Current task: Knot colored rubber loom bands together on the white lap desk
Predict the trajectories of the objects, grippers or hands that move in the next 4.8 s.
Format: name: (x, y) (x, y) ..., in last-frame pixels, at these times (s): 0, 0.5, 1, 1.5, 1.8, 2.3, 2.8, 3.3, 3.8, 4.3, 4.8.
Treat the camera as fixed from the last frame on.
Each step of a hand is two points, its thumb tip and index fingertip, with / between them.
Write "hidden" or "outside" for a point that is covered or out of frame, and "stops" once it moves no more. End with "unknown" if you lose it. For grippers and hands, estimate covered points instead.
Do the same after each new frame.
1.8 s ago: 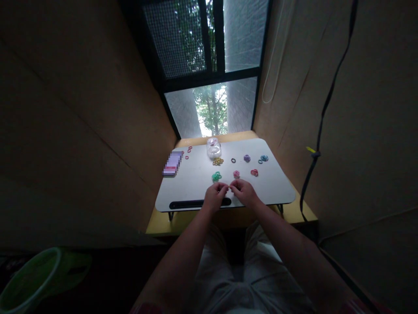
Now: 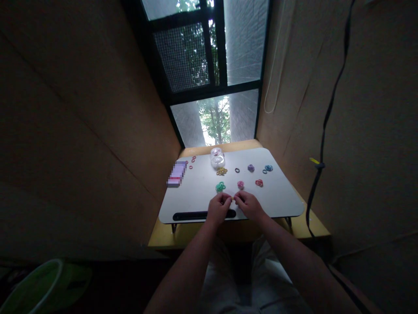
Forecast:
yellow loom band: (233, 198) (232, 199) (233, 200) (214, 180) (212, 181) (211, 181) (212, 182) (211, 182) (212, 182) (211, 182) (217, 167)
left hand: (231, 199)/(230, 201) (231, 199)/(231, 200) (231, 199)/(230, 201) (211, 180)/(212, 182) (210, 180)/(211, 183) (209, 180)/(210, 184) (210, 180)/(211, 184) (210, 180)/(210, 179) (210, 181)/(210, 181) (210, 180)/(210, 180) (217, 165)/(216, 166)

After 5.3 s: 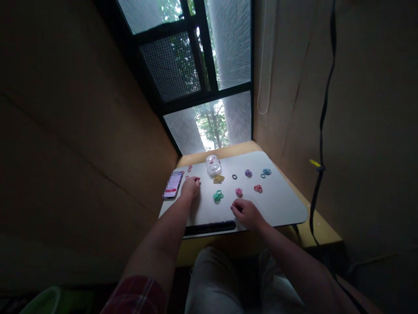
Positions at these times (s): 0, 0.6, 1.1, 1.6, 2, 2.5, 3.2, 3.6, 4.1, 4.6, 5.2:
pinkish-red loom band: (187, 178) hidden hidden hidden (194, 190) (227, 208) (230, 208) stops
left hand: (199, 180)/(201, 179) (197, 187)/(194, 180) (197, 186)/(193, 180) (193, 187)/(195, 183) (193, 191)/(196, 190) (228, 209)/(222, 204) (230, 210)/(229, 205) (231, 211)/(229, 208) (231, 211)/(229, 208) (230, 210)/(228, 211) (231, 212)/(228, 213)

